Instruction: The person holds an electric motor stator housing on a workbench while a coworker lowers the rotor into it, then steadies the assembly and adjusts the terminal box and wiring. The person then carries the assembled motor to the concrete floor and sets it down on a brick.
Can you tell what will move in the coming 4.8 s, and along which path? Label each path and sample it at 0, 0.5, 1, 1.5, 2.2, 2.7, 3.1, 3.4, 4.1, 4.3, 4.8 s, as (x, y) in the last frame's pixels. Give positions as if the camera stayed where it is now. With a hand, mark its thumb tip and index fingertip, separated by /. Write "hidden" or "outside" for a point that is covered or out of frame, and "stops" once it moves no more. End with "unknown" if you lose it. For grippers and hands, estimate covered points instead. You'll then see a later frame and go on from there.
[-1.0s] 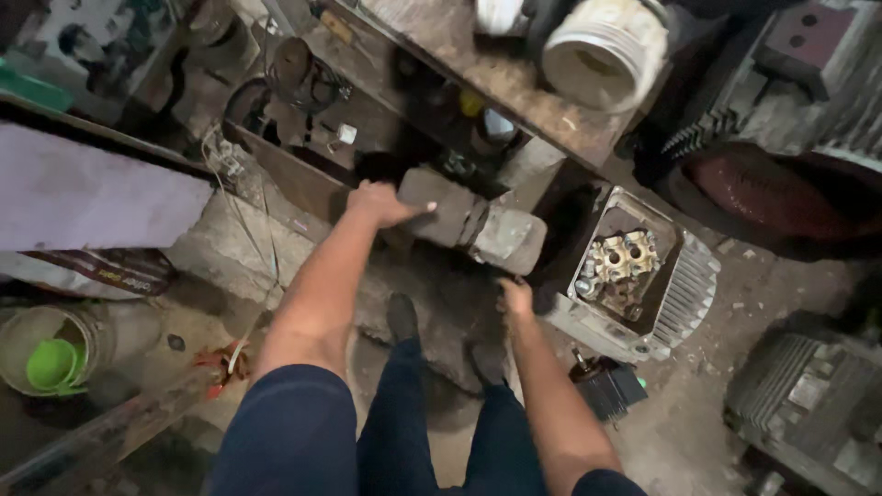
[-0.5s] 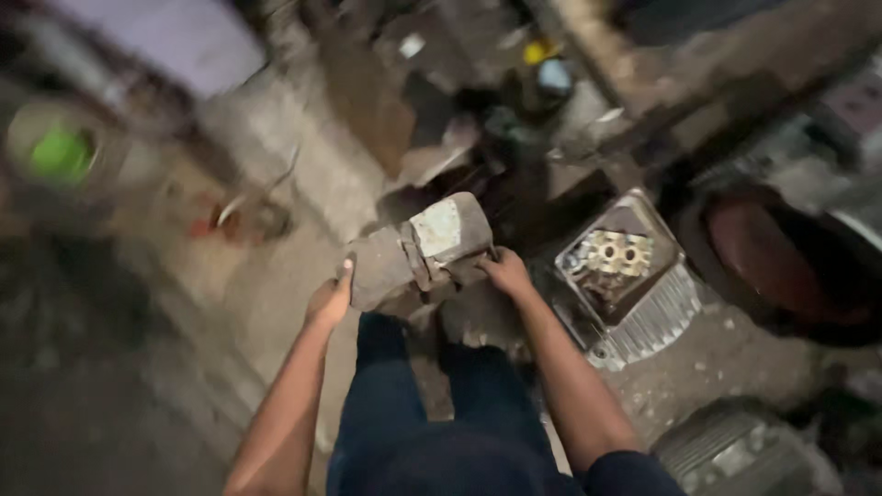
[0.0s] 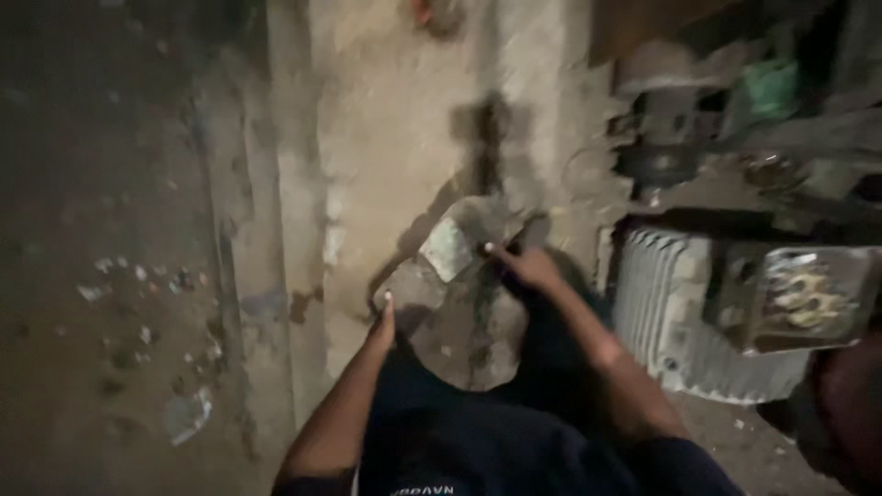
worn brown wooden block: (444, 265) (413, 279) (404, 229) stops
small black finned electric motor: (563, 362) (563, 362) (563, 362) (563, 362) (563, 362) (563, 362) (557, 360) (555, 356) (465, 423) (436, 423) (392, 388)
left hand: (391, 286)/(384, 297) (360, 311)/(360, 308) (283, 384)/(286, 386) (378, 403)/(379, 393) (488, 404)/(472, 385) (547, 352)/(534, 337) (546, 346)/(532, 333) (541, 336)/(529, 332) (434, 392)/(434, 403) (410, 394)/(408, 399) (366, 364)/(363, 374)
right hand: (494, 247)/(509, 256) (382, 258)/(411, 246) (475, 358)/(499, 353) (405, 460)/(419, 443) (524, 484)/(528, 480) (569, 403)/(581, 402) (566, 389)/(575, 389) (566, 384)/(573, 384) (487, 454)/(498, 453) (456, 458)/(468, 451) (411, 414)/(424, 414)

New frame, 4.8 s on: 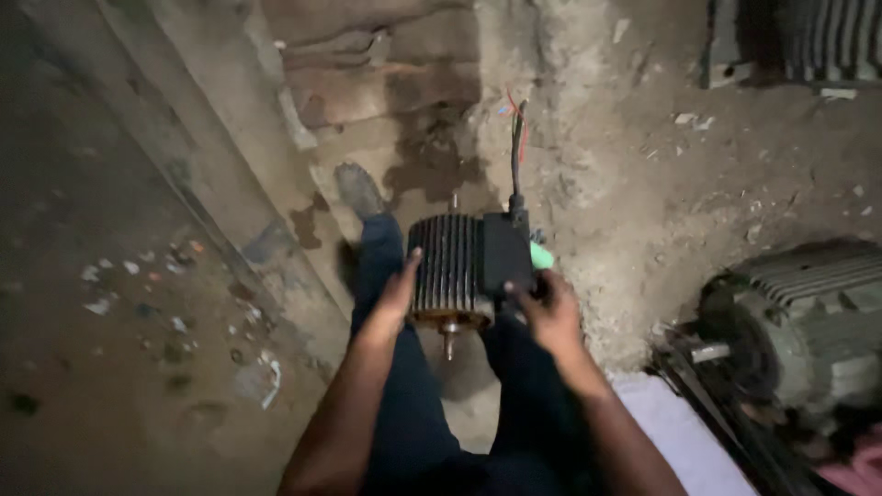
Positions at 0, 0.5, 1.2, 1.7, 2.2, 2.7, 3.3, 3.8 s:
small black finned electric motor: (467, 267) (368, 151) (349, 109) (345, 97) (346, 101) (347, 99) (355, 113) (354, 89)
left hand: (417, 251)/(418, 268) (327, 137)/(335, 168) (310, 84)/(316, 123) (310, 61)/(338, 99) (315, 59)/(319, 71) (324, 63)/(333, 46) (336, 84)/(352, 55) (318, 20)/(361, 31)
right hand: (512, 290)/(531, 283) (399, 139)/(420, 142) (365, 56)/(391, 58) (378, 53)/(414, 50) (377, 42)/(410, 42) (379, 36)/(418, 45) (362, 161)/(379, 158) (365, 154)/(380, 133)

